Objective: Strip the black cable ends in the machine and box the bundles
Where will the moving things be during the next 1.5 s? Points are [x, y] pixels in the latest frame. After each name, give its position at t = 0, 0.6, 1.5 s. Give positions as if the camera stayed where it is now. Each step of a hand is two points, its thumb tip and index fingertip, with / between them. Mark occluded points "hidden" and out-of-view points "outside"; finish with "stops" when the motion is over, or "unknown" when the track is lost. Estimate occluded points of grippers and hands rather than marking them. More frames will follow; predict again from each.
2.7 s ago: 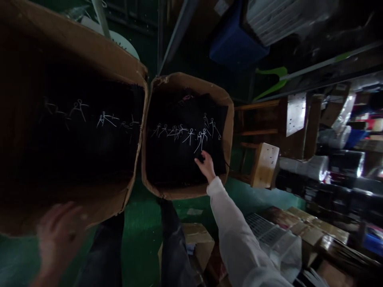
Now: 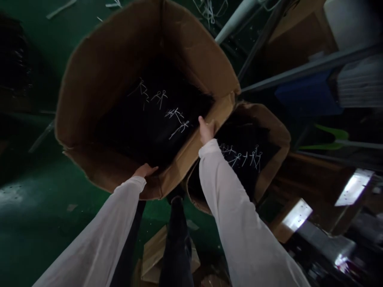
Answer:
black cable bundle tied with white string: [247, 159] [256, 161] [266, 172]
left hand: [160, 167]/[153, 167] [176, 206]/[173, 200] [217, 219]/[215, 210]
right hand: [198, 116]/[207, 113] [246, 163]/[259, 157] [262, 180]/[266, 173]

